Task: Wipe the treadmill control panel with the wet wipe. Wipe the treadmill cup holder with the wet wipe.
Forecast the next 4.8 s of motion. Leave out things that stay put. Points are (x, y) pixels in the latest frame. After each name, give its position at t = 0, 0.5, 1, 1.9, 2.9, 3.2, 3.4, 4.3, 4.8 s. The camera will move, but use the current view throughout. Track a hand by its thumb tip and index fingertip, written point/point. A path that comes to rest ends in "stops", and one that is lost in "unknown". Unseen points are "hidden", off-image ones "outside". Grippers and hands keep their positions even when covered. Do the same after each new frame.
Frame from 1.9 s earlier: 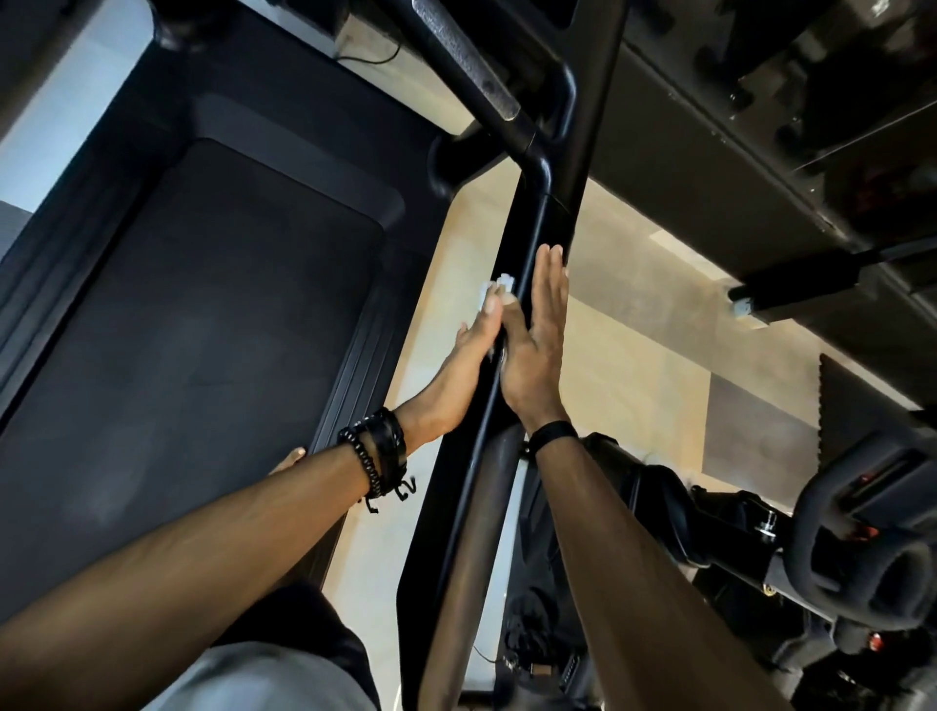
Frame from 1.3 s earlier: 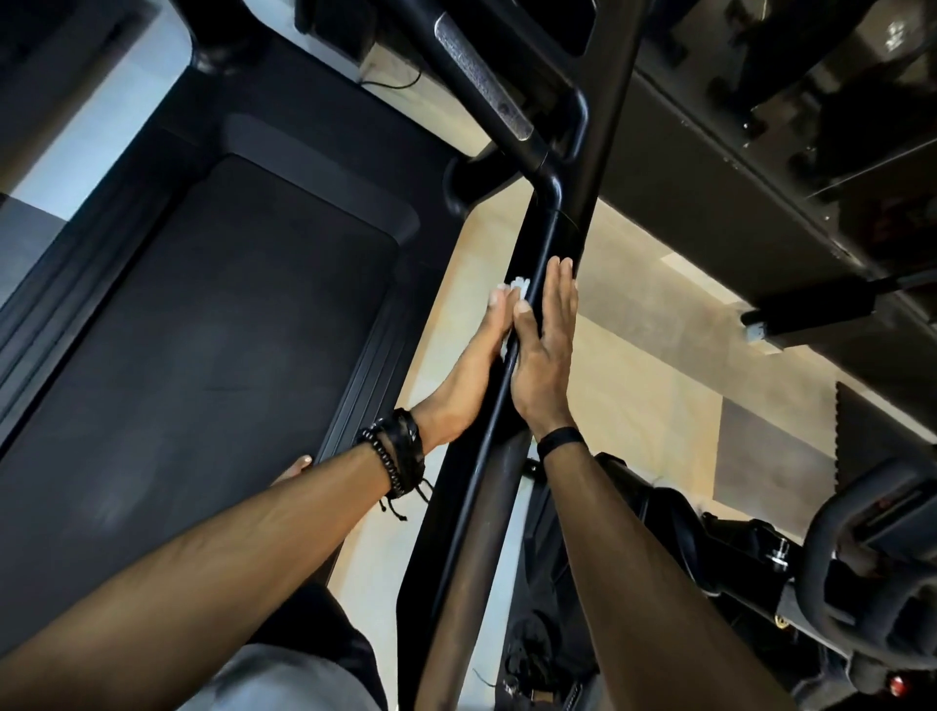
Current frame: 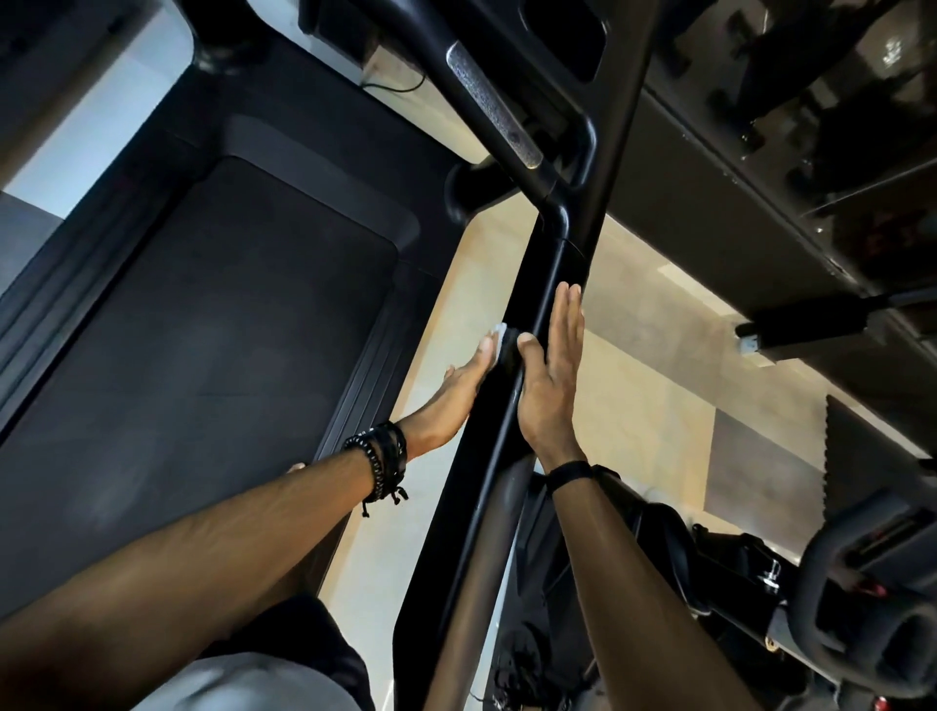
white wet wipe: (499, 340) (512, 318) (508, 296) (521, 278) (532, 248) (530, 240) (539, 228) (548, 219) (555, 176)
left hand: (504, 343)/(507, 329) (519, 318)/(515, 309) (519, 301)/(523, 291) (527, 302)/(522, 287) (548, 257)/(532, 249) (556, 248)/(536, 236) (557, 238)/(543, 229) (537, 197)/(549, 178) outside
right hand: (528, 335)/(565, 289) (536, 280)/(582, 250) (546, 274)/(585, 248) (550, 277)/(583, 251) (555, 276)/(585, 250) (556, 276)/(586, 250) (555, 272)/(585, 247) (527, 244)/(557, 223) (564, 196)/(578, 179)

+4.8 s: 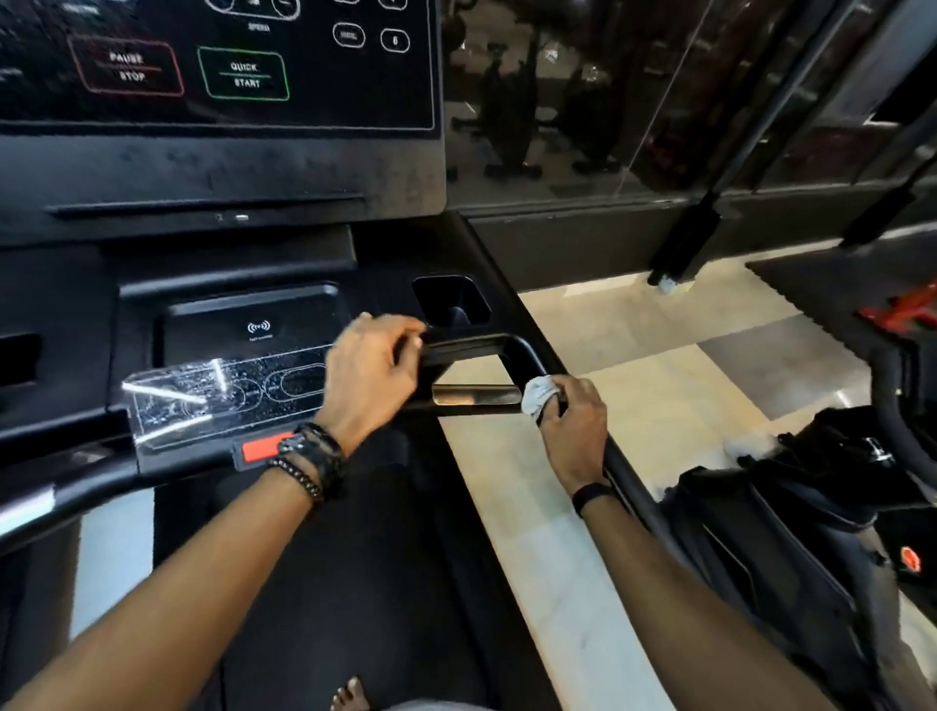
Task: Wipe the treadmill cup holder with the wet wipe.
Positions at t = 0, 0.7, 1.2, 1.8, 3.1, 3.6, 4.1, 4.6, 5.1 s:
white wet wipe: (539, 396) (410, 381) (552, 393) hidden (406, 396) (405, 376) (537, 391) (427, 388) (535, 388)
left hand: (413, 338)/(422, 329) (391, 327)/(360, 354) (390, 327)/(357, 360) (396, 329)/(359, 359) (385, 328)/(353, 364) (389, 330)/(355, 364) (386, 331)/(356, 362) (385, 329)/(356, 363) (393, 334)/(356, 359)
right hand: (557, 404)/(552, 385) (397, 465)/(398, 386) (506, 424)/(546, 393) (485, 376)/(529, 402) (412, 402)/(422, 381) (361, 410)/(392, 379) (486, 383)/(529, 381) (401, 421)/(425, 380) (522, 407)/(533, 378)

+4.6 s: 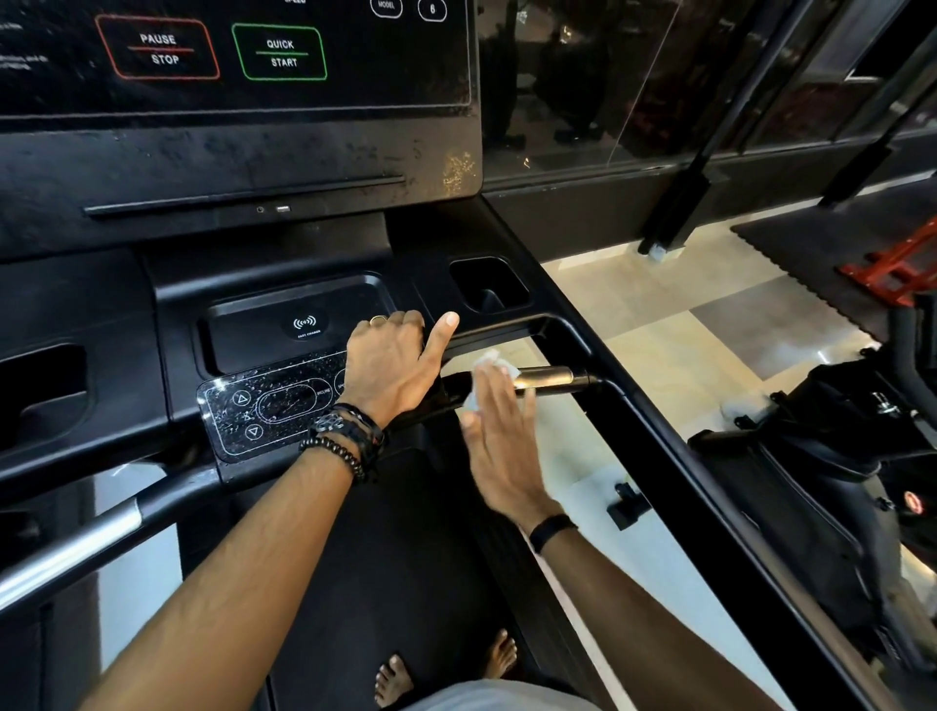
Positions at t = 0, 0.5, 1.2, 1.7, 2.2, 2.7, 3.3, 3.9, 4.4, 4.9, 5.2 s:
white wet wipe: (490, 374) (589, 366) (566, 317) (552, 317) (478, 342) (478, 329) (490, 304) (490, 299) (469, 283) (452, 304) (450, 310)
left hand: (453, 317)/(414, 352) (454, 321)/(411, 349) (477, 280)/(449, 286) (426, 315)/(428, 298) (417, 325)/(419, 300) (421, 325)/(420, 300) (421, 321)/(423, 299) (424, 321)/(421, 297) (421, 313)/(395, 270) stops
right hand: (470, 408)/(484, 365) (581, 386)/(582, 356) (571, 344)/(557, 314) (535, 316)/(553, 298) (491, 284)/(477, 330) (507, 276)/(456, 319) (443, 287)/(479, 308) (465, 306)/(486, 300) (458, 315)/(457, 290) (463, 323)/(434, 312) (467, 296)/(448, 296)

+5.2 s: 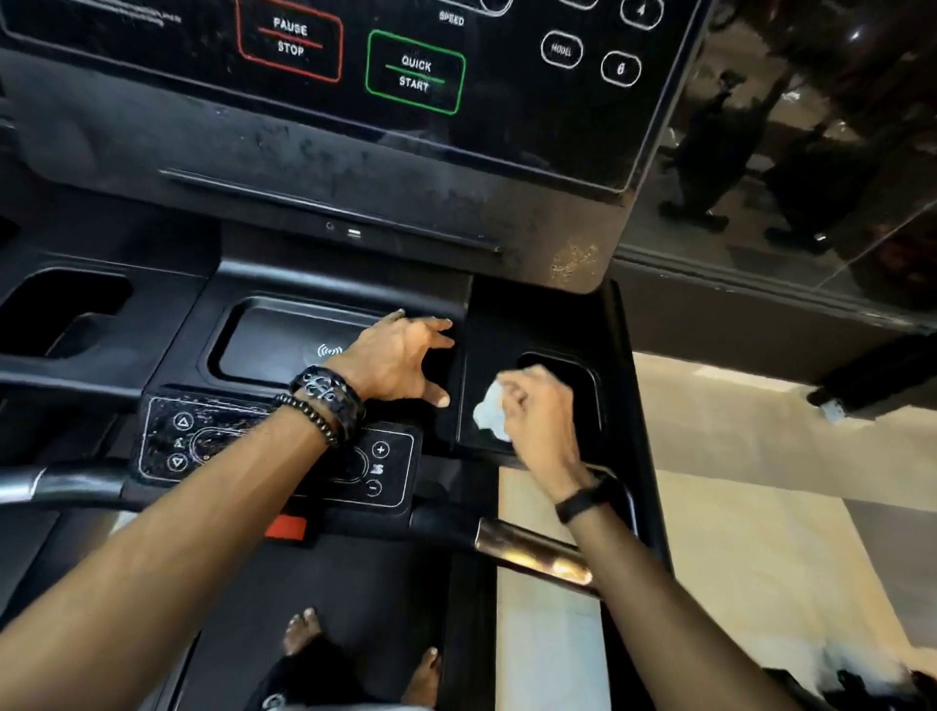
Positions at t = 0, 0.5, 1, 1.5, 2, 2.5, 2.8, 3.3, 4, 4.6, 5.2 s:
white wet wipe: (492, 410) (488, 375) (472, 376) (482, 348) (467, 363) (464, 366) (504, 311) (539, 320) (583, 344) (608, 301) (644, 393)
left hand: (451, 399)/(454, 335) (451, 397)/(457, 337) (449, 401)/(456, 340) (447, 401)/(454, 334) (447, 403)/(450, 323) (451, 403)/(453, 320) (452, 402)/(454, 319) (452, 405)/(457, 318) (470, 403)/(475, 317) (467, 406)/(487, 322) (468, 405)/(486, 322)
right hand: (518, 404)/(497, 393) (492, 374)/(472, 375) (488, 374)/(473, 372) (488, 369)/(472, 359) (480, 369)/(461, 366) (484, 377)/(465, 353) (467, 333)/(489, 318) (526, 339)/(539, 317) (524, 351)/(567, 340) (568, 313)/(591, 300) (617, 380)/(643, 388)

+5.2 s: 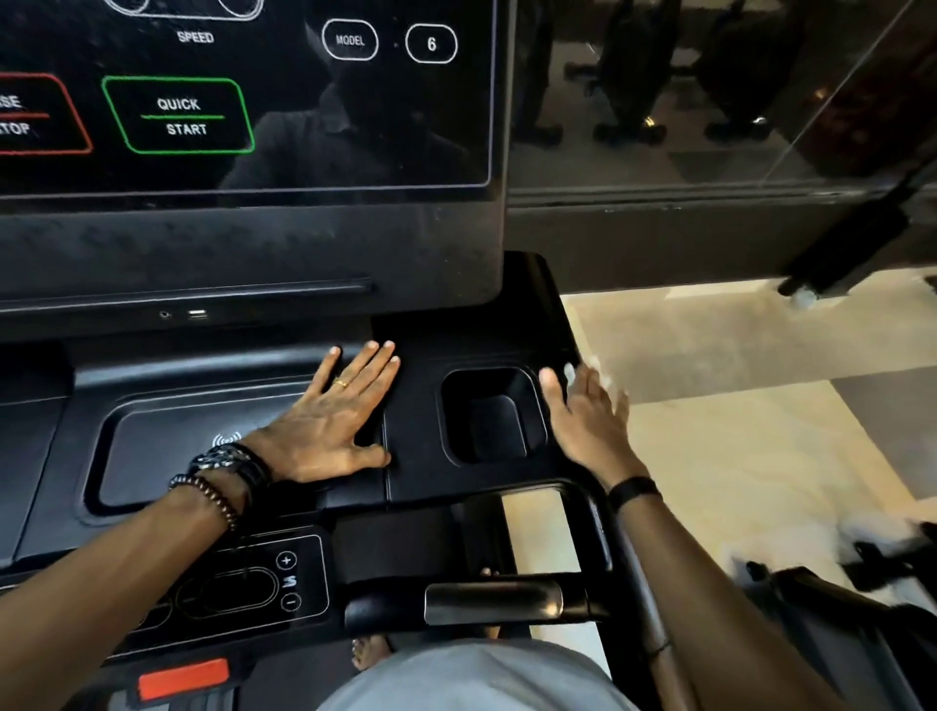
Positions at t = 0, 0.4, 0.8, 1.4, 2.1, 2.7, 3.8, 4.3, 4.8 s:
white wet wipe: (586, 377) (588, 378) (586, 390) hidden hidden (457, 437) (487, 458) (518, 439) (507, 422)
right hand: (550, 377)/(588, 366) (548, 393)/(585, 371) (552, 423)/(579, 383) (450, 437)/(507, 488) (426, 413)/(455, 466) (447, 341)/(454, 404) (451, 448)/(487, 489) (482, 466)/(522, 457) (499, 452)/(511, 428)

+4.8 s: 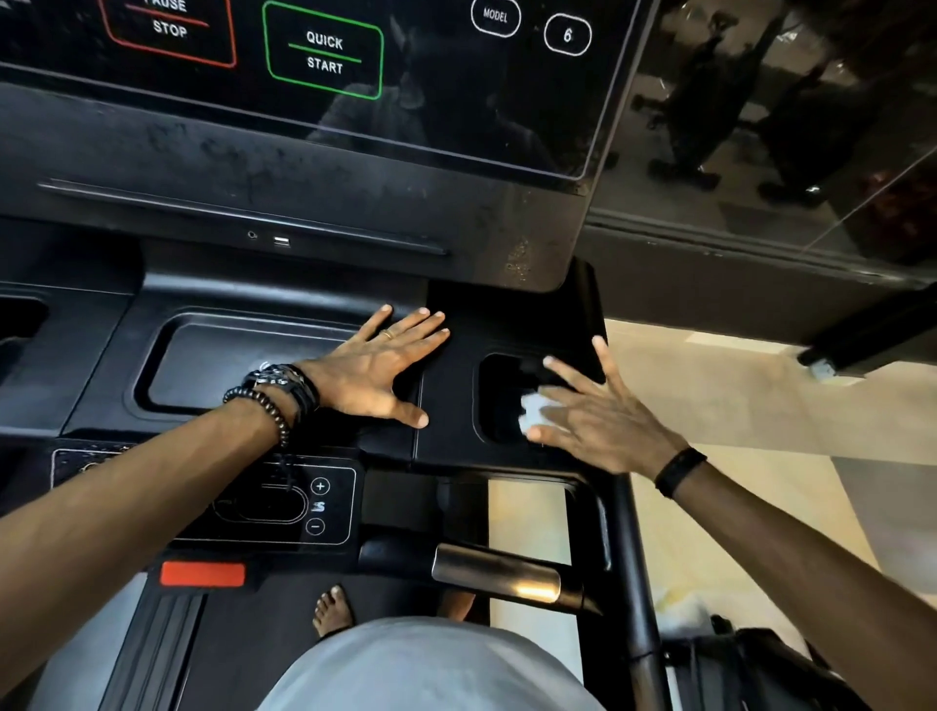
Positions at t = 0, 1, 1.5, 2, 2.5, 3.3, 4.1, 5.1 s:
white wet wipe: (537, 413) (551, 393) (543, 386) (538, 389) (535, 389) (512, 370) (525, 389) hidden
right hand: (529, 437)/(536, 421) (548, 402)/(551, 390) (552, 391)/(548, 359) (540, 384)/(553, 291) (526, 409)/(556, 310) (516, 385)/(540, 302) (546, 392)/(541, 378) (497, 442)/(500, 448)

